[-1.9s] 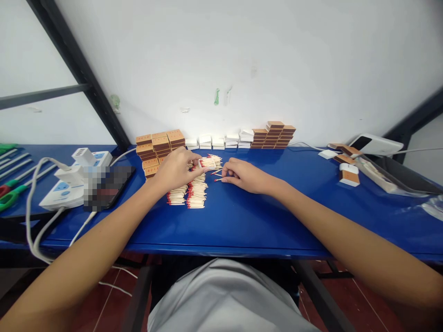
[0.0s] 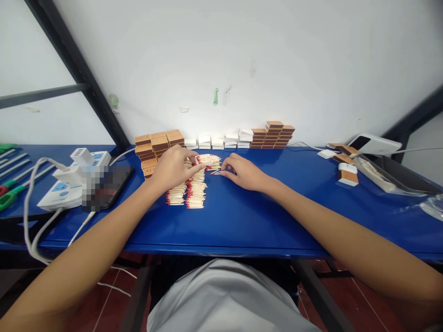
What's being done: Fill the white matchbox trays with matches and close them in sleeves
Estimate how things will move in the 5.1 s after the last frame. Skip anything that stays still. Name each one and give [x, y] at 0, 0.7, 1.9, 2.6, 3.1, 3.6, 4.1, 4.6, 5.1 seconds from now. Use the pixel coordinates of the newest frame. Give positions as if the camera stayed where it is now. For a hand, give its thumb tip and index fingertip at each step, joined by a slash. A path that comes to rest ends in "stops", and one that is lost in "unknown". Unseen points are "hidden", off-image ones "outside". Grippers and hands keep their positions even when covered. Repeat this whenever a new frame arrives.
white matchbox tray: [204, 160] [215, 170] [205, 159] [205, 160] [205, 160] [205, 161] [210, 167] stops
left hand: [208, 164]/[200, 162] [216, 177]/[209, 173] [206, 164]/[199, 161] [206, 165]/[200, 162] [205, 165]/[200, 165] [208, 167]/[200, 166] [211, 171]/[202, 171] [215, 173]/[207, 171] [216, 175]/[208, 175]
right hand: [223, 173]/[223, 173] [221, 166]/[220, 168] [220, 172]/[215, 172] [219, 176]/[221, 178] [216, 175]/[215, 176] [217, 175]/[218, 177] [223, 165]/[223, 167] [219, 169]/[217, 171] [221, 171]/[211, 173]

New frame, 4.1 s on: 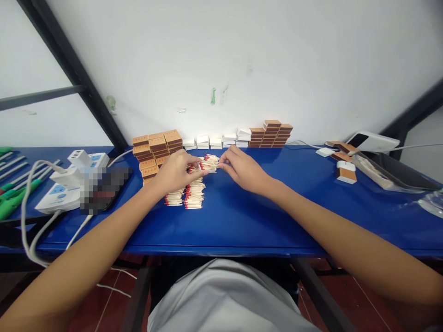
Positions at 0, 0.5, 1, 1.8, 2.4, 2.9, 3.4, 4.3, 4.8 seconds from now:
white matchbox tray: [208, 167] [210, 168] [211, 168] [213, 171] [215, 173] [216, 175] [215, 169] stops
brown matchbox sleeve: [272, 123] [272, 123] [272, 123] [272, 123] [272, 123] [272, 123] [271, 119] [238, 172] [232, 168]
left hand: [209, 171]/[201, 171] [213, 173]/[205, 171] [214, 174]/[206, 175] [214, 179]/[210, 172] [216, 181]/[211, 177] [217, 183]/[214, 177] [215, 176]/[210, 171] [213, 172]/[206, 172] [214, 173]/[210, 169]
right hand: [221, 164]/[221, 166] [217, 169]/[216, 171] [219, 171]/[209, 173] [221, 171]/[212, 171] [221, 171]/[219, 173] [219, 173]/[219, 175] [268, 116]/[277, 117] [237, 180]/[243, 175] [230, 176]/[233, 169]

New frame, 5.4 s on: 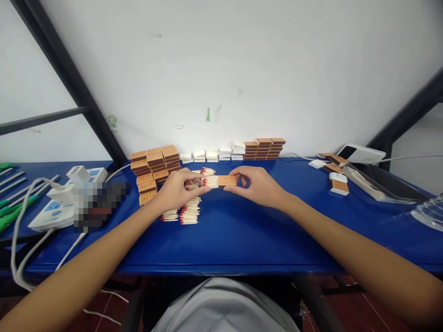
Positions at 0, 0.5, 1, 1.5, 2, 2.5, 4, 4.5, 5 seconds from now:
brown matchbox sleeve: [227, 181] [224, 179] [214, 183] [214, 188] [214, 184] [133, 159] stops
left hand: [211, 188]/[207, 181] [210, 188]/[207, 178] [217, 199]/[212, 177] [218, 204]/[208, 190] [214, 197]/[208, 185] [133, 166]/[127, 161] [147, 160]/[130, 151] [151, 162]/[130, 156] [199, 182]/[202, 172]
right hand: [225, 188]/[228, 181] [224, 185]/[226, 176] [218, 188]/[212, 169] [213, 194]/[211, 170] [216, 196]/[213, 170] [225, 184]/[220, 172] [223, 188]/[220, 185] [224, 189]/[221, 190] [238, 149]/[238, 146]

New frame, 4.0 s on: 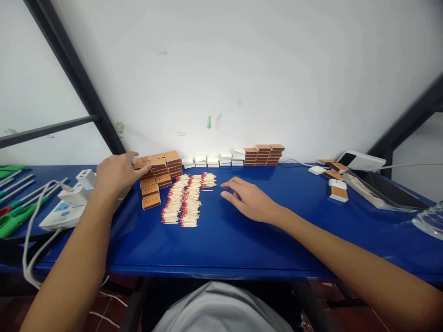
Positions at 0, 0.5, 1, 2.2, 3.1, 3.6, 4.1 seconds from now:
white matchbox tray: [238, 150] [238, 150] [237, 153] [212, 201] stops
left hand: [151, 165]/[136, 156] [155, 167]/[136, 160] [200, 187]/[203, 177] [212, 210]/[206, 202] stops
right hand: [223, 193]/[220, 189] [224, 193]/[222, 194] [238, 155]/[239, 152] [212, 190]/[212, 188] [226, 197]/[229, 195] [232, 194]/[234, 196] [235, 193]/[238, 195]

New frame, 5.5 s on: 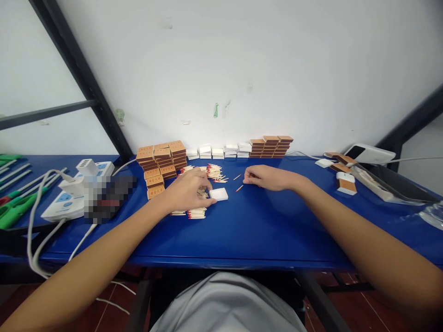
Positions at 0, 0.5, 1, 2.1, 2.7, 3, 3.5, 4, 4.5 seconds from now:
red-tipped match: [239, 188] [239, 188] [239, 188] [223, 190] hidden hidden hidden hidden hidden
right hand: [242, 180]/[249, 183] [235, 176]/[237, 179] [235, 177]/[237, 180] [226, 188]/[227, 190] [225, 181]/[227, 182] stops

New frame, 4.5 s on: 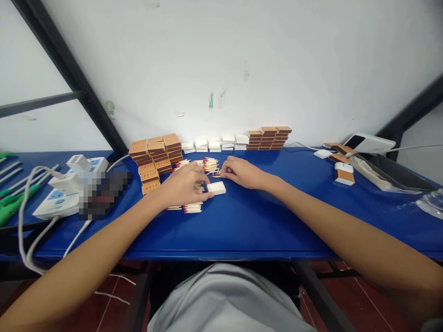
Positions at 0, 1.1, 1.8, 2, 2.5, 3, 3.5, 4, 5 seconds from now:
small bunch of red-tipped matches: [217, 176] [221, 175] [226, 179] [228, 180] [225, 181] [227, 178] hidden hidden hidden
right hand: [222, 175]/[224, 176] [226, 172]/[226, 174] [233, 179]/[234, 179] [236, 177]/[236, 180] [230, 179]/[232, 180] [232, 175]/[233, 179] [222, 174]/[220, 177] [225, 173]/[227, 178] [222, 174]/[224, 177]

